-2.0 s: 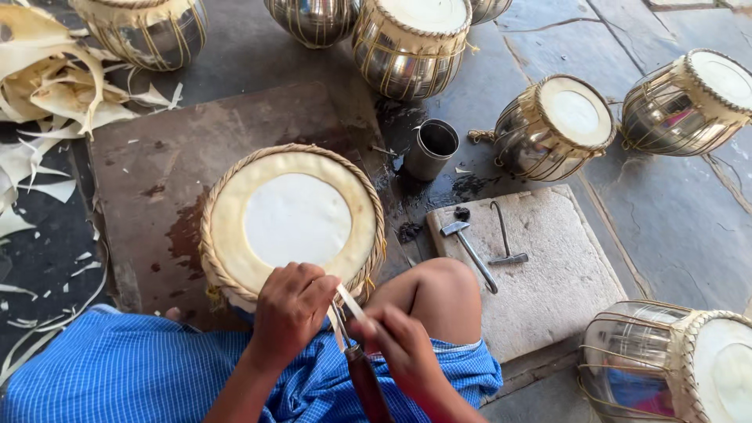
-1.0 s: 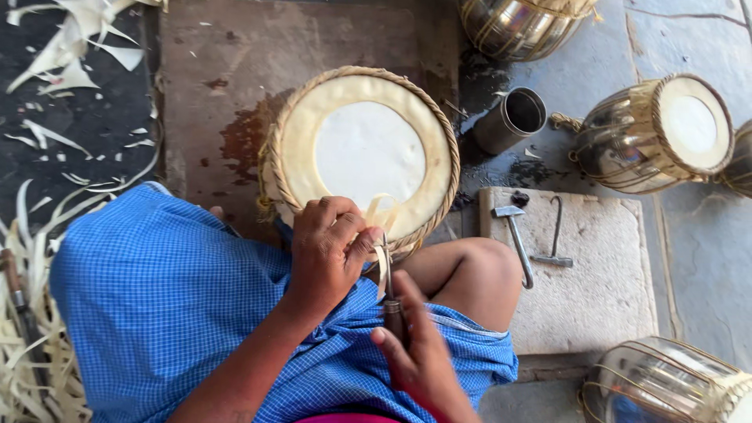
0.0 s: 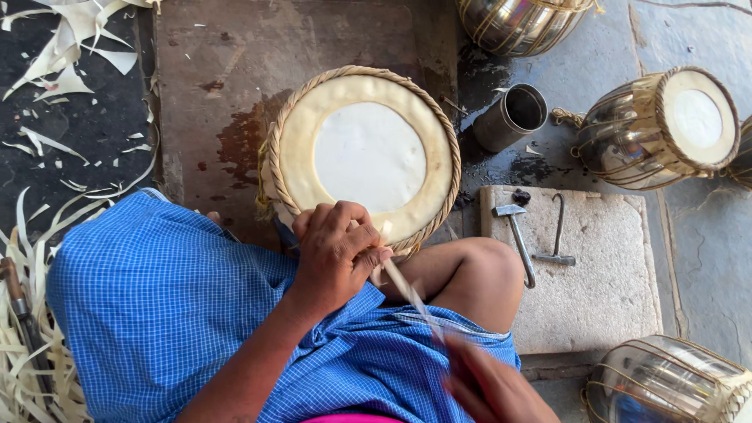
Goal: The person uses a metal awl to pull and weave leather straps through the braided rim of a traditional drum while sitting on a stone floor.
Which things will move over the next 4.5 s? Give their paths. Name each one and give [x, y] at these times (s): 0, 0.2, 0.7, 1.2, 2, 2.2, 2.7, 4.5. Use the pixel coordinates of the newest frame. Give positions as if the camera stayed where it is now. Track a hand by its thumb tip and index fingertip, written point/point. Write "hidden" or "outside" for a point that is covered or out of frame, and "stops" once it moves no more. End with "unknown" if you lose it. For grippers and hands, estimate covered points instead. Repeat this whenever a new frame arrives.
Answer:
metal drum with cream skin head and braided rim: [362, 165] [360, 164] [363, 163] [367, 163] [367, 133] [368, 126] [371, 118] [373, 88]
metal awl with dark wooden handle: [456, 358] [414, 384] [413, 379] [413, 379] [446, 288] [448, 249] [469, 168] hidden
thin cream leather strap: [399, 282] [391, 282] [401, 277] [414, 293] [416, 88] [403, 97] [424, 162] hidden
left hand: [393, 254]/[377, 247] [385, 253]/[373, 244] [365, 257]/[370, 240] [363, 259]/[365, 233] [396, 150]/[373, 151] [399, 131]/[374, 135] [410, 173]/[392, 128] [398, 93]/[387, 93]
right hand: [429, 373]/[428, 322] [415, 385]/[413, 357] [425, 296]/[432, 314] [473, 343]/[454, 353] [450, 320]/[446, 289] [449, 277]/[453, 244] [456, 200]/[470, 171] unknown

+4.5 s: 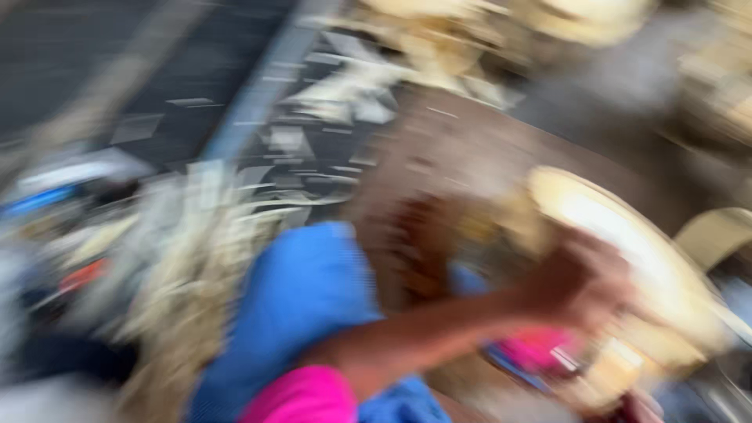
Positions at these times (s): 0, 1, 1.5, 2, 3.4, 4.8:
metal drum with cream skin head and braided rim: [593, 282] [579, 318] [561, 327] [574, 341] [569, 367] [588, 311]
metal awl with dark wooden handle: hidden [538, 408] hidden hidden outside [563, 381]
thin cream leather strap: hidden [645, 411] hidden hidden outside [629, 308]
left hand: [622, 305]/[609, 298] [585, 370]/[577, 360] [492, 376]/[486, 366] [551, 419]/[547, 408] outside [617, 338]/[614, 324]

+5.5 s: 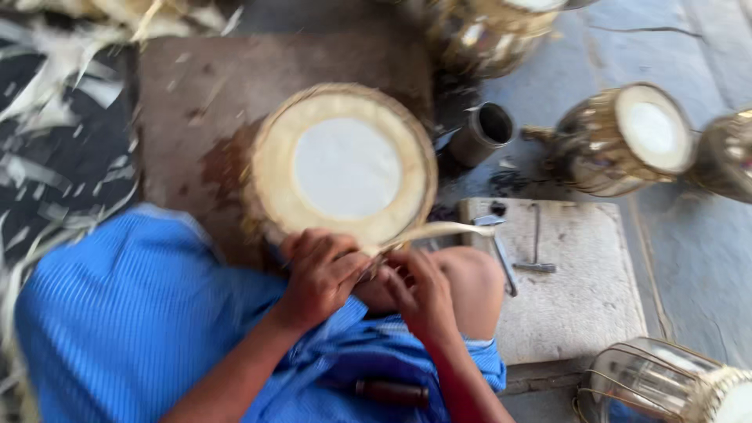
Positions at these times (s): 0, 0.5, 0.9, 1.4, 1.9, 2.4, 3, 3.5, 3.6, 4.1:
metal drum with cream skin head and braided rim: [341, 174] [338, 168] [340, 168] [341, 168] [343, 167] [341, 169] [333, 130] [345, 125] stops
metal awl with dark wooden handle: [382, 391] [382, 391] [382, 391] [382, 391] [379, 390] [459, 312] [439, 236] [435, 229] [434, 228] [414, 217]
thin cream leather strap: [429, 231] [432, 230] [415, 250] [417, 250] [417, 236] [424, 243] [411, 93] [425, 100] [431, 101] [432, 108]
left hand: [369, 266]/[369, 261] [372, 261]/[374, 245] [362, 269]/[366, 250] [367, 265]/[366, 232] [384, 266]/[373, 236] [378, 259]/[375, 243] [388, 170]/[368, 136] [404, 172]/[378, 133] [404, 172]/[377, 132] [405, 156]/[374, 123]
right hand: [391, 275]/[396, 262] [390, 271]/[401, 273] [374, 297]/[386, 287] [376, 290]/[374, 297] [395, 408]/[391, 378] [469, 346]/[470, 299] [435, 266]/[446, 223] [430, 253]/[443, 212] [428, 252]/[441, 211] [406, 234]/[422, 196]

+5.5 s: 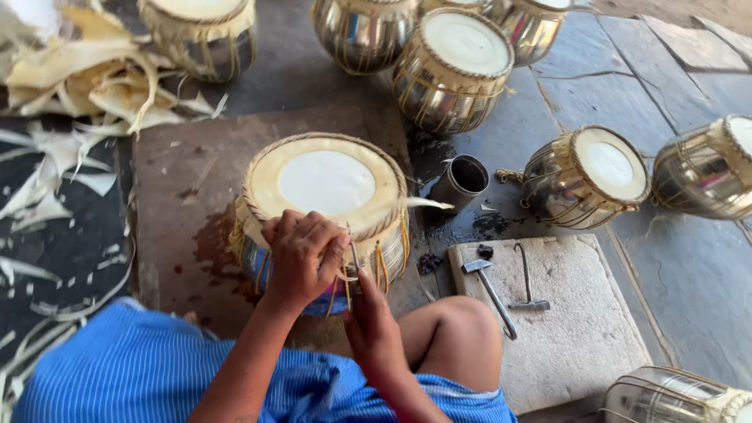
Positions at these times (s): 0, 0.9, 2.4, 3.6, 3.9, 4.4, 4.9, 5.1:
metal drum with cream skin head and braided rim: [323, 217] [335, 240] [336, 242] [338, 243] [338, 239] [337, 206] [337, 247] [335, 245]
metal awl with dark wooden handle: [357, 276] [374, 355] [374, 355] [374, 355] [369, 342] [381, 308] outside outside
thin cream leather strap: [399, 208] [430, 323] [355, 299] [360, 307] [359, 302] [358, 220] [366, 333] [368, 337]
left hand: [349, 240]/[342, 240] [370, 315]/[362, 312] [365, 308]/[353, 304] [375, 311]/[364, 306] [377, 298]/[368, 294] [365, 206]/[363, 196] [361, 334]/[369, 328] [366, 328]/[365, 308]
right hand: [350, 320]/[372, 275] [489, 361]/[471, 359] [390, 313]/[389, 289] [377, 310]/[381, 302] [377, 348]/[386, 320] [380, 343]/[389, 301] [401, 365]/[402, 350] [372, 334]/[383, 315]

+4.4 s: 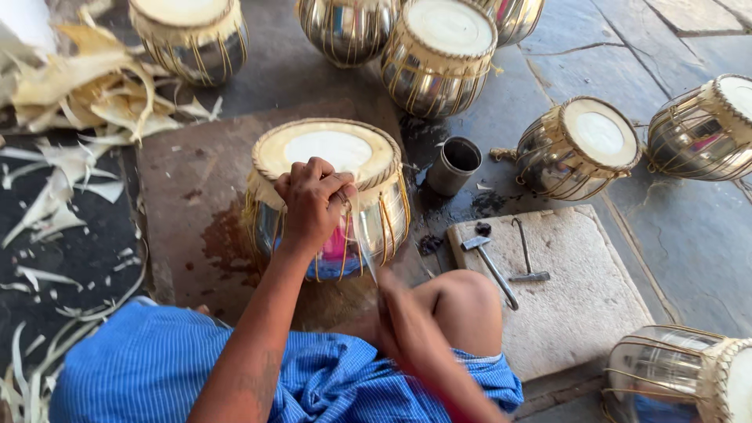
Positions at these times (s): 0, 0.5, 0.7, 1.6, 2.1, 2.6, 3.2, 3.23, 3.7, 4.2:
metal drum with cream skin head and braided rim: [329, 194] [329, 232] [327, 230] [328, 226] [329, 227] [329, 228] [323, 231] stops
metal awl with dark wooden handle: [378, 288] outside outside outside outside outside [478, 389] [513, 357] [461, 161] hidden
thin cream leather strap: [350, 206] [364, 311] [367, 315] [360, 333] [341, 327] [357, 326] [334, 326] [330, 327] [318, 318] [320, 318]
left hand: [355, 192]/[353, 183] [360, 312]/[366, 305] [363, 306]/[361, 287] [357, 308]/[362, 298] [341, 310]/[347, 291] [343, 310]/[342, 274] [330, 295]/[326, 269] [327, 294]/[323, 268] [296, 293]/[303, 263] [322, 282]/[318, 255]
right hand: [380, 321]/[385, 280] [401, 340]/[401, 326] [372, 313]/[381, 294] [389, 336]/[389, 336] [340, 352]/[343, 356] [378, 365]/[385, 344] [496, 397]/[496, 380] [513, 372]/[516, 357] [454, 164]/[460, 144] [548, 174]/[549, 164]

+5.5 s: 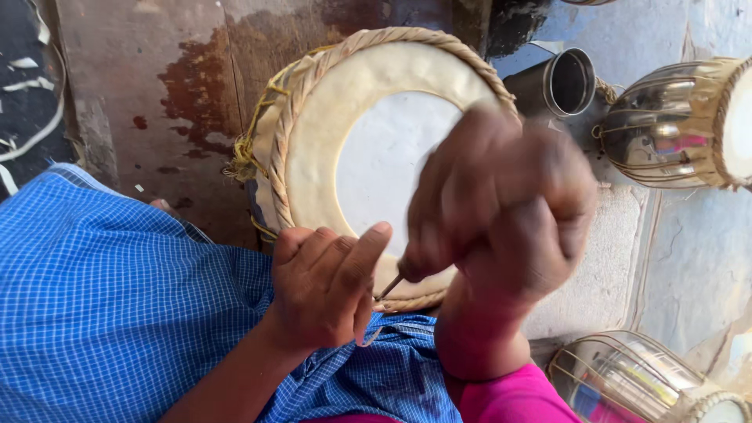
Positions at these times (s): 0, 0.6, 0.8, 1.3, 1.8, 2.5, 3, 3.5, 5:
metal drum with cream skin head and braided rim: [382, 170] [383, 169] [389, 173] [394, 166] [394, 162] [397, 170] stops
metal awl with dark wooden handle: [411, 268] [443, 282] [436, 281] [442, 244] [442, 244] [442, 244] [442, 244] [442, 244] [376, 221]
thin cream leather strap: [367, 335] [365, 320] [363, 324] [367, 303] [378, 289] [345, 270] [344, 273] [346, 281] [317, 270]
left hand: [373, 271]/[383, 220] [364, 222]/[373, 195] [366, 222]/[379, 198] [359, 299]/[369, 260] [364, 289]/[371, 257] [352, 299]/[347, 286] [348, 297]/[349, 289] [336, 300]/[353, 285] [322, 262]/[323, 256]
right hand: [492, 162]/[470, 194] [478, 166]/[457, 171] [477, 152]/[459, 161] [386, 313]/[386, 310] [390, 323]/[386, 331] [348, 315]/[338, 306] [363, 303]/[343, 307] [368, 311]/[362, 301] [375, 115]/[391, 106]

